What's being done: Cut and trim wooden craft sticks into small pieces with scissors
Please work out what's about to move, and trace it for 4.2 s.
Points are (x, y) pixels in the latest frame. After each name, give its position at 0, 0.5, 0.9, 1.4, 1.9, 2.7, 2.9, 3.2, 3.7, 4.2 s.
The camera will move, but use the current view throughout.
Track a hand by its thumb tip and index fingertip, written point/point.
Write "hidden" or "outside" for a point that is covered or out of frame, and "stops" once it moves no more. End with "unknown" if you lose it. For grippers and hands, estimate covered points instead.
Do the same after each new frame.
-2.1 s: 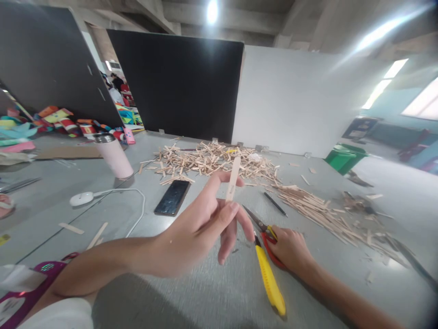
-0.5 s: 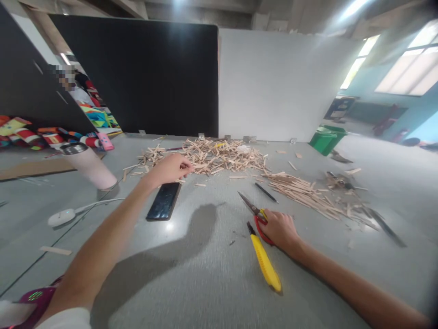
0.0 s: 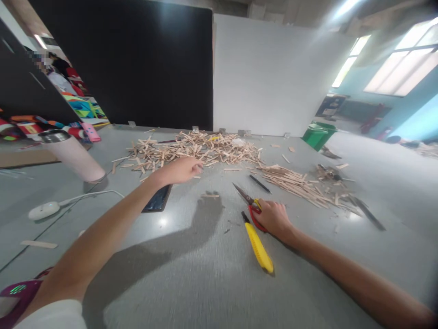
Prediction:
red and yellow scissors: (252, 203) (261, 202) (256, 201) (260, 200) (265, 196) (277, 195) stops
yellow utility knife: (258, 245) (258, 245) (258, 245) (284, 242) (290, 244) stops
wooden craft stick: (211, 196) (211, 196) (211, 196) (213, 197) (213, 196) (229, 263) (220, 227) (213, 197) (212, 196) (211, 194)
left hand: (201, 172)/(203, 173) (212, 178)/(214, 178) (209, 183)/(209, 185) (213, 195)/(215, 188) (212, 201)/(213, 195) (204, 264)/(209, 268) (212, 204)/(212, 195) (212, 201)/(211, 197) (225, 287)/(231, 269) (208, 200)/(209, 191)
right hand: (256, 215)/(257, 207) (264, 211)/(262, 204) (256, 210)/(256, 202) (261, 223)/(259, 215) (267, 205)/(268, 197) (277, 205)/(280, 198) stops

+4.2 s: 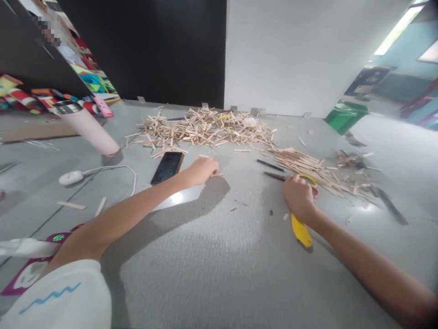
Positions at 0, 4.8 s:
red and yellow scissors: (287, 180) (299, 177)
wooden craft stick: (219, 174) (240, 163)
left hand: (216, 178)/(217, 171) (244, 173)/(244, 167)

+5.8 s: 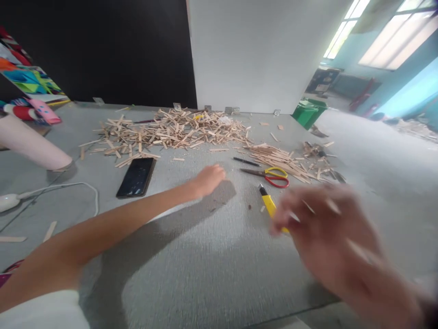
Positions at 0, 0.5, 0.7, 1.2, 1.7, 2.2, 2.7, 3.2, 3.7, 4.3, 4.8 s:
wooden craft stick: (223, 185) (194, 148) (193, 149) (188, 150) stops
left hand: (226, 186)/(228, 178) (204, 157)/(202, 150) (213, 160)/(215, 158) (235, 196)/(239, 203) (239, 206)/(242, 210) (241, 212)/(241, 209) (242, 207)/(239, 209) (238, 216)/(240, 213) (231, 195)/(234, 178) (234, 209)/(231, 204) (250, 221)/(232, 223)

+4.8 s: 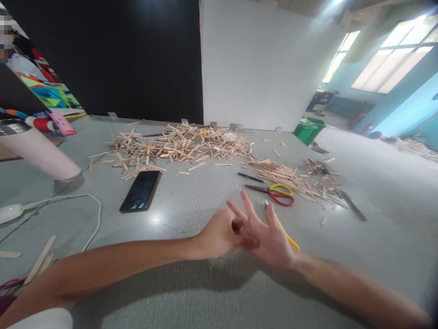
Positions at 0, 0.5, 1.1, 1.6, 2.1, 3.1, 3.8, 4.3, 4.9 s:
left hand: (258, 243)/(239, 244) (252, 233)/(237, 236) (256, 247)/(241, 241) (251, 233)/(240, 239) (258, 242)/(244, 237) unknown
right hand: (271, 198)/(241, 191) (270, 188)/(235, 186) (266, 195)/(232, 193) (280, 190)/(238, 186) (273, 193)/(235, 190) (275, 199)/(239, 190) (272, 188)/(245, 186) (273, 187)/(242, 186) (273, 188)/(243, 183)

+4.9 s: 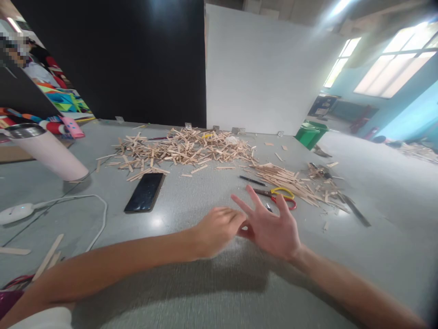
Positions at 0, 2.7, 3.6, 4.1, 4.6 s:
black pen: (253, 181) (253, 181) (253, 181) (258, 199) (257, 217)
left hand: (242, 221)/(242, 229) (218, 322)/(237, 289) (244, 262)/(242, 268) (229, 216)/(229, 228) (225, 212)/(230, 220)
right hand: (274, 191)/(244, 186) (268, 177)/(269, 171) (255, 184)/(254, 178) (244, 196)/(247, 198) (244, 210)/(241, 209)

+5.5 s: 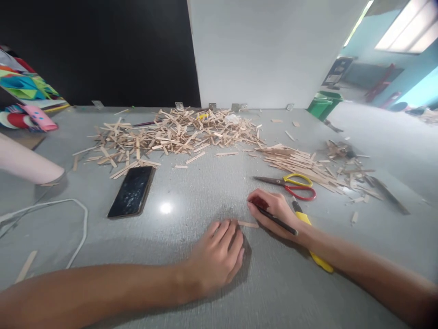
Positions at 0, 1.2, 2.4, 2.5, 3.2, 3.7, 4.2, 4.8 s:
black pen: (274, 218) (275, 211) (273, 209) (274, 209) (274, 209) (285, 196) (274, 208) (273, 208)
right hand: (249, 204)/(249, 206) (241, 216)/(259, 223) (241, 216)/(258, 223) (241, 217)/(258, 223) (240, 218)/(261, 223) (249, 195)/(263, 209) (243, 217)/(261, 223) (241, 217)/(260, 222)

